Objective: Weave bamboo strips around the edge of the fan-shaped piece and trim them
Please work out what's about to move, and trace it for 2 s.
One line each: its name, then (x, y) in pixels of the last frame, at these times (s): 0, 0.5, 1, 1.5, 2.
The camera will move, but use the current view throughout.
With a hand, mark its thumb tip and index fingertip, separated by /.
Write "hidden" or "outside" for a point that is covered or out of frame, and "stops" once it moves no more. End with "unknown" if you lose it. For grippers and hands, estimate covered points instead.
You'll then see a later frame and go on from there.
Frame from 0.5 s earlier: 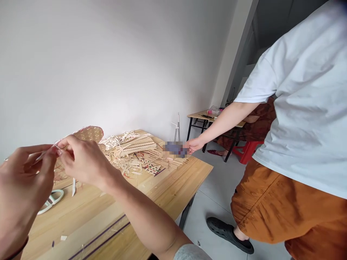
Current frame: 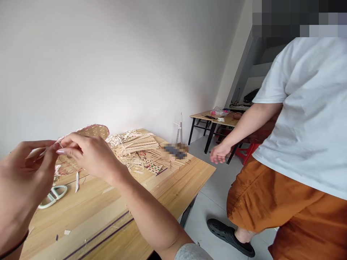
woven bamboo fan: (76, 148) (74, 151) (81, 151) (83, 152) (85, 152)
sewing needle with thread: hidden hidden hidden (97, 121) (98, 114)
right hand: (59, 152)/(58, 149) (70, 137)/(76, 143) (76, 144)/(77, 147) (94, 120)/(95, 125) (97, 114)/(98, 119)

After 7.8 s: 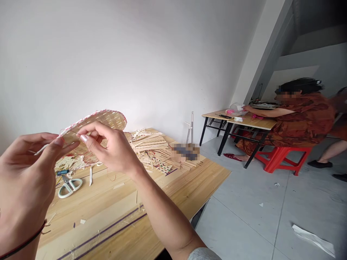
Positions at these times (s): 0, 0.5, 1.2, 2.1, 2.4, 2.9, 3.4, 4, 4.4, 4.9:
woven bamboo fan: hidden (94, 140) (92, 143) (79, 137) (79, 137) (79, 136) (77, 135) (77, 136) (79, 140) (83, 145)
sewing needle with thread: hidden hidden hidden hidden hidden hidden (68, 134) (68, 134) (83, 137) hidden
right hand: (81, 138)/(78, 138) (79, 142)/(78, 143) (80, 144)/(80, 145) (72, 147)/(75, 149) (73, 143)/(74, 149) (72, 145)/(77, 148) (73, 141)/(77, 147) (76, 140)/(78, 144) (85, 137)/(85, 139) (89, 138)/(88, 143)

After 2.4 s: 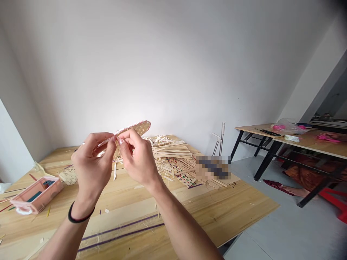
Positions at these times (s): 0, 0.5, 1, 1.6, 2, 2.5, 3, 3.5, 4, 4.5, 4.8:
woven bamboo fan: (124, 136) (123, 134) (123, 134) (121, 135) (122, 138) (124, 143) (126, 143) (128, 145) (123, 147) stops
sewing needle with thread: hidden hidden (116, 132) (116, 132) (125, 136) hidden hidden hidden hidden (142, 125) (143, 125)
left hand: (115, 139)/(114, 140) (113, 137)/(112, 138) (117, 140)/(117, 140) (116, 140)/(119, 140) (121, 143)/(125, 143) (127, 147)/(130, 148) (129, 147)/(131, 150) (134, 155)/(139, 158) (130, 153)/(134, 155) (125, 150)/(128, 152) (122, 148)/(125, 150)
right hand: (119, 140)/(120, 145) (119, 141)/(121, 145) (120, 139)/(121, 144) (121, 138)/(122, 141) (127, 136)/(126, 138) (129, 137)/(129, 141) (131, 133)/(131, 137) (137, 127)/(135, 133) (148, 119)/(147, 127) (140, 124)/(142, 126) (140, 125)/(143, 124)

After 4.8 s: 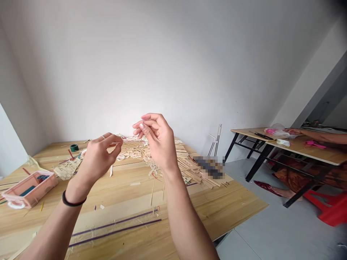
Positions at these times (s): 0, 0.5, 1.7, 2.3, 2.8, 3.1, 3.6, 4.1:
woven bamboo fan: (120, 146) (121, 147) (122, 148) (124, 151) (124, 151) (123, 149) (121, 144) (117, 137)
left hand: (120, 145)/(123, 147) (118, 143)/(120, 145) (117, 141)/(117, 142) (118, 137)/(115, 139) (120, 137)/(117, 139) (120, 138)/(117, 139) (117, 140)/(117, 140) (112, 136)/(111, 137)
right hand: (139, 123)/(143, 121) (143, 121)/(142, 122) (135, 128)/(131, 127) (130, 133)/(126, 133) (122, 139)/(122, 144) (123, 138)/(123, 144) (120, 140)/(122, 144) (122, 140)/(121, 139)

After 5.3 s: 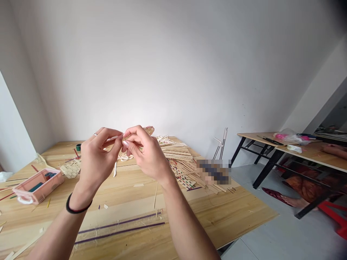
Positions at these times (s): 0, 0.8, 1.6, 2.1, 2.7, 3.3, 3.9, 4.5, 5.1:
woven bamboo fan: (125, 138) (127, 138) (133, 142) (128, 155) (129, 150) (127, 148) (126, 148) (125, 145) (124, 140)
sewing needle with thread: hidden hidden (164, 120) (165, 119) (133, 132) hidden hidden hidden hidden
left hand: (120, 138)/(123, 139) (126, 142)/(130, 144) (129, 146)/(132, 149) (127, 145)/(128, 146) (125, 138)/(123, 139) (123, 136)/(122, 136) (123, 136)/(122, 138) stops
right hand: (123, 141)/(125, 140) (131, 136)/(130, 140) (158, 119)/(157, 124) (161, 118)/(161, 123) (136, 134)/(134, 135) (130, 140)/(128, 141) (130, 140)/(128, 141) (127, 138)/(128, 144) (126, 138)/(127, 143)

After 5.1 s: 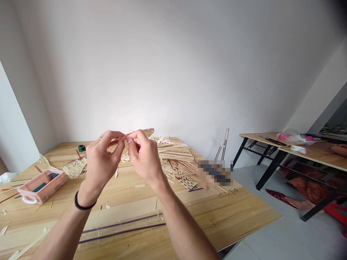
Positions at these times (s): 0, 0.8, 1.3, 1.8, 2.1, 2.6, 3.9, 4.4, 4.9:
sewing needle with thread: hidden hidden (123, 131) (127, 136) (126, 135) (126, 132) (135, 135) hidden hidden
left hand: (123, 139)/(125, 139) (118, 135)/(119, 137) (121, 137)/(123, 138) (122, 138)/(123, 139) (122, 137)/(123, 139) (126, 139)/(127, 139) (130, 146)/(135, 148) (130, 146)/(134, 147) (133, 146)/(133, 146)
right hand: (128, 139)/(129, 144) (128, 139)/(127, 142) (130, 138)/(128, 139) (134, 135)/(132, 137) (142, 131)/(138, 131) (138, 133)/(135, 136) (136, 134)/(134, 139) stops

